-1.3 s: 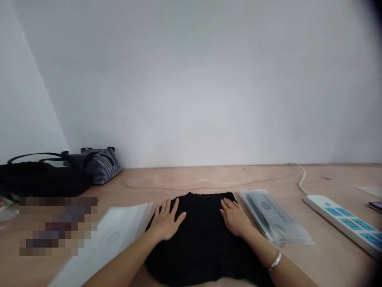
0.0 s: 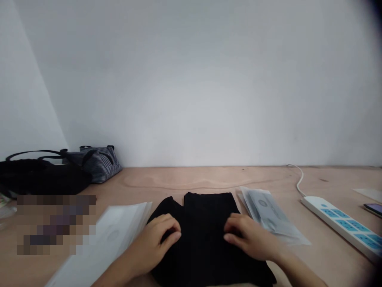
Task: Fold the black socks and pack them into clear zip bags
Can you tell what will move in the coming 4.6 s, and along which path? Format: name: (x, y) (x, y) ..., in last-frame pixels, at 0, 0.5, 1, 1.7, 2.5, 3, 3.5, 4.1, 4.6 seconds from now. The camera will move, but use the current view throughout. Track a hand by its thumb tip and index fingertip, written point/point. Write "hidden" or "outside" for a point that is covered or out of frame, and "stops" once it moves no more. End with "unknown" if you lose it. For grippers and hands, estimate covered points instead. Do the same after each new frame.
black fabric sock: (202, 243) (213, 249) stops
black fabric sock: hidden hidden hidden (200, 209) (185, 242) (185, 245) stops
clear zip bag with logo: (272, 214) (272, 214) (273, 216) (200, 210) (186, 243) (187, 245) (187, 247) stops
left hand: (179, 234)/(182, 237) (190, 249)/(191, 224) (189, 249)/(190, 224) (158, 209)/(167, 200) (206, 242)/(201, 215) (200, 231)/(196, 213) stops
right hand: (229, 237)/(227, 237) (210, 242)/(208, 220) (247, 200)/(248, 199) (221, 211)/(209, 210) (213, 227)/(213, 210) (199, 201)/(198, 209) (201, 220)/(203, 226) (201, 221)/(202, 226) (210, 271)/(212, 277)

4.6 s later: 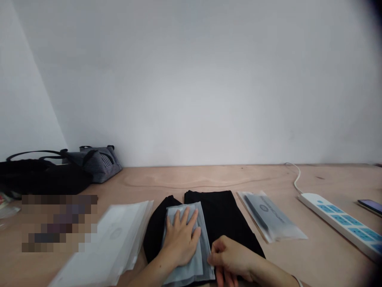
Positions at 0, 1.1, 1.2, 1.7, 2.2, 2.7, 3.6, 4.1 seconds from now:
black fabric sock: (186, 242) (212, 229) (215, 228) (226, 212) (225, 208) (225, 208) (215, 209) (206, 218)
clear zip bag with logo: (188, 243) (190, 242) (191, 242) (189, 241) (152, 227) (111, 239) (105, 241) (105, 241)
left hand: (200, 228)/(197, 210) (193, 227)/(192, 213) (194, 228)/(192, 213) (183, 231)/(186, 214) (148, 205)/(145, 199) (119, 215)/(112, 218) (199, 263)/(186, 222) (200, 262)/(192, 217)
right hand: (211, 264)/(213, 270) (212, 210)/(212, 209) (215, 208)/(215, 208) (221, 201)/(221, 189) (211, 216)/(214, 199) (211, 216)/(213, 200) (209, 192)/(210, 194) (217, 209)/(214, 199)

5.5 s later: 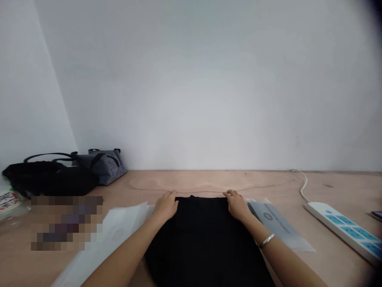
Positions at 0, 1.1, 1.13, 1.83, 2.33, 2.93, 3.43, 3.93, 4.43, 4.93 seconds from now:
black fabric sock: (202, 239) (203, 244) (203, 243) (214, 247) stops
black fabric sock: (275, 224) (275, 224) (275, 224) (275, 224) (275, 221) (187, 233) (184, 248) stops
clear zip bag with logo: (278, 225) (278, 225) (278, 225) (278, 225) (277, 222) (187, 235) (185, 250) stops
left hand: (179, 200)/(177, 193) (192, 286)/(196, 238) outside/(196, 239) (199, 269)/(197, 230) (191, 247)/(195, 230) (157, 225)/(167, 209) (201, 244)/(202, 222) (198, 239)/(200, 220) (197, 239)/(198, 220) unknown
right hand: (230, 202)/(223, 195) (216, 267)/(210, 232) (215, 267)/(209, 233) (244, 210)/(245, 205) (261, 208)/(256, 205) (205, 229)/(197, 227) (212, 230)/(213, 214) (207, 213)/(206, 218) (199, 214)/(199, 217) (211, 277)/(213, 286)

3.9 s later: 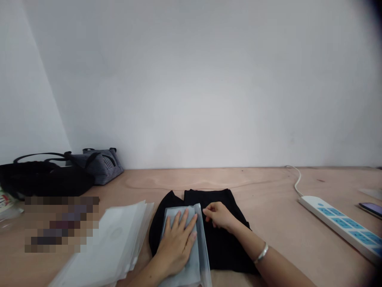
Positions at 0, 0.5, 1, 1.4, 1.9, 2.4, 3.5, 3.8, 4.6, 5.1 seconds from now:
black fabric sock: (183, 243) (183, 243) (183, 243) (183, 243) (189, 241) (224, 211) (223, 210) (223, 210) (207, 210) (207, 218)
clear zip bag with logo: (185, 246) (184, 246) (184, 247) (184, 246) (185, 245) (186, 245) (126, 234) (106, 243) stops
right hand: (204, 209)/(204, 214) (198, 210)/(197, 213) (210, 269)/(211, 278) (207, 241)/(207, 243) (194, 223)/(194, 223) (225, 193)/(226, 193) (219, 208)/(226, 198) (218, 208)/(224, 195) (214, 200)/(208, 195) (216, 212)/(214, 201)

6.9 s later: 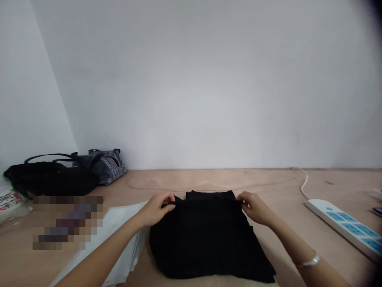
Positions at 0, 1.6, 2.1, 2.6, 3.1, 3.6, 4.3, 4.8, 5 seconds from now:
black fabric sock: (206, 238) (205, 231) (198, 188) (196, 183) (198, 227) (201, 243) (200, 243) (205, 245) (210, 235)
stack of black fabric socks: (208, 196) (205, 234) (198, 190) (196, 184) stops
left hand: (173, 206)/(174, 206) (193, 286)/(192, 257) (189, 208)/(188, 202) (186, 199)/(184, 194) (174, 254)/(178, 261) (197, 246)/(196, 223) unknown
right hand: (247, 206)/(237, 204) (224, 285)/(221, 252) (213, 208)/(207, 198) (214, 194)/(211, 192) (237, 257)/(234, 260) (214, 229)/(215, 208) (242, 285)/(235, 274) (268, 269)/(258, 272) (253, 217)/(242, 220)

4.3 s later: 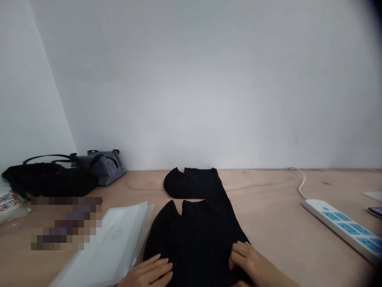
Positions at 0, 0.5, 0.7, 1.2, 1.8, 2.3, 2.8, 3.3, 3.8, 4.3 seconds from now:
black fabric sock: (198, 243) (202, 245) (208, 236) (200, 226) (199, 228) (200, 228) (204, 225) (208, 225) (206, 226) (192, 223)
right hand: (238, 284)/(232, 274) (264, 269)/(254, 271) (250, 218)/(240, 220) (219, 210)/(215, 207) (208, 231)/(208, 214) (192, 238)/(190, 218) (180, 238)/(182, 216) (229, 220)/(234, 198) (230, 215)/(231, 199) (179, 218)/(179, 201)

